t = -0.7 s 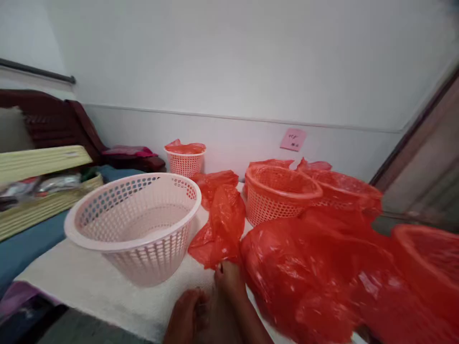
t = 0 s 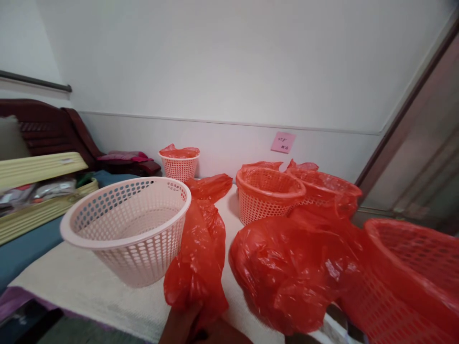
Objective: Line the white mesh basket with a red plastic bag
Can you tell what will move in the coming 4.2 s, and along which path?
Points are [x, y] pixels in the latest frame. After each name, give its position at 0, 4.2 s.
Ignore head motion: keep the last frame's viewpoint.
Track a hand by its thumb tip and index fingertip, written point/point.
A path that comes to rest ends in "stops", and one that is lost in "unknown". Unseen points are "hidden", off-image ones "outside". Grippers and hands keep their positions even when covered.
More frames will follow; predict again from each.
red plastic bag: [197, 260] [142, 214]
left hand: [204, 295]/[200, 292] [139, 209]/[134, 205]
right hand: [193, 335]/[190, 329] [219, 302]/[210, 299]

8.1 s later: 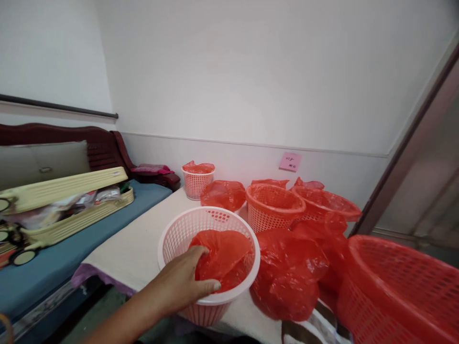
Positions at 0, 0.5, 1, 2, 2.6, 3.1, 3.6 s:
white mesh basket: [208, 265] [208, 268] [208, 268] [208, 268] [208, 268] [203, 270] [200, 285]
red plastic bag: [222, 260] [208, 251] [206, 252] [204, 249] [207, 249] [210, 265] [206, 280]
left hand: [215, 281]/[210, 258] [194, 231]/[197, 227] [193, 234]/[194, 231] [165, 271]/[160, 273] [199, 267]/[199, 260] [207, 303]/[202, 320] [197, 288]/[200, 284]

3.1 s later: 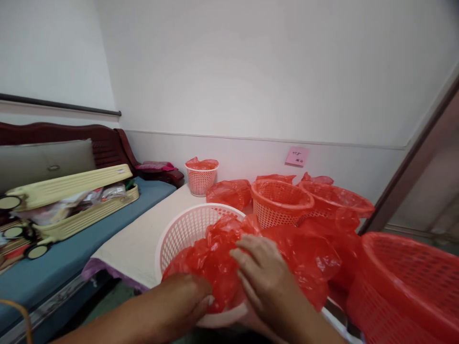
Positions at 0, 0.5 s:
white mesh basket: [208, 269] [206, 283]
red plastic bag: [215, 263] [212, 278]
left hand: [213, 302]/[208, 318] [203, 286]/[205, 281]
right hand: [244, 269]/[234, 257] outside/[224, 313]

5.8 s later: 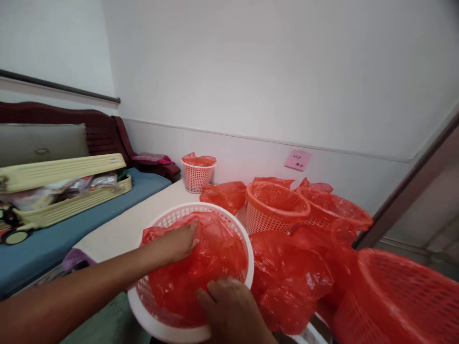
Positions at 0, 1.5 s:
red plastic bag: [197, 266] [188, 273]
left hand: [193, 235]/[196, 218] [166, 257]/[165, 226]
right hand: [199, 325]/[203, 306] [203, 332]/[206, 327]

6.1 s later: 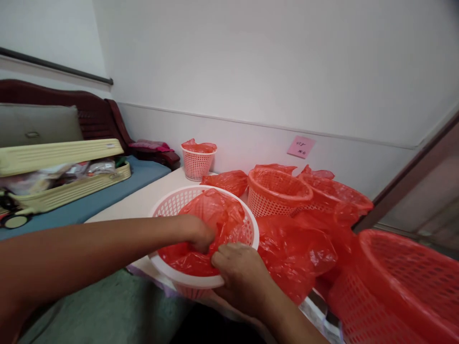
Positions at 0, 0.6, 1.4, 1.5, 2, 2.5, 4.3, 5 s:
white mesh basket: [203, 244] [197, 246] [197, 245] [196, 245] [195, 282] [188, 303] [198, 305] [203, 284]
red plastic bag: [208, 229] [198, 228] [194, 230] [193, 229] [188, 276] [182, 296] [201, 294] [202, 268]
left hand: [213, 249]/[206, 246] [189, 203]/[184, 192] [164, 202]/[159, 206] [163, 208]/[158, 211] [140, 268]/[140, 269] [124, 322]/[130, 305] [141, 314]/[151, 313] [151, 286]/[157, 298]
right hand: [211, 280]/[217, 273] [208, 276]/[216, 272] [207, 273]/[217, 269] [207, 274]/[217, 270] [251, 307]/[238, 310] [256, 313]/[248, 316] [216, 243]/[217, 233] [251, 299]/[239, 294]

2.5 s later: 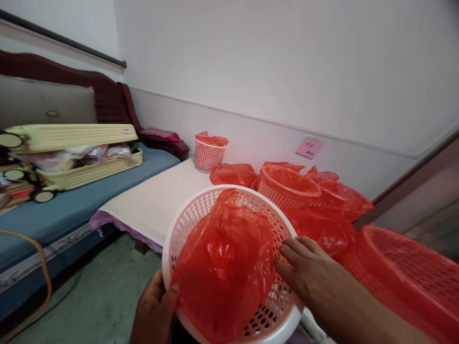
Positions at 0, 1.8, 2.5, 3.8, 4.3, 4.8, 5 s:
white mesh basket: [231, 268] [244, 267] [247, 252] [245, 250] [234, 243] [233, 264] [226, 271]
red plastic bag: [224, 263] [236, 263] [239, 242] [253, 250] [241, 244] [235, 255] [232, 255]
left hand: [182, 277]/[179, 267] [199, 270]/[201, 273] [206, 251]/[208, 261] [222, 282]/[219, 267] unknown
right hand: [288, 277]/[281, 279] [241, 226]/[240, 217] [279, 269]/[266, 266] [307, 239]/[307, 223] [289, 246]/[289, 239] [291, 249]/[290, 245] [286, 245]/[285, 242]

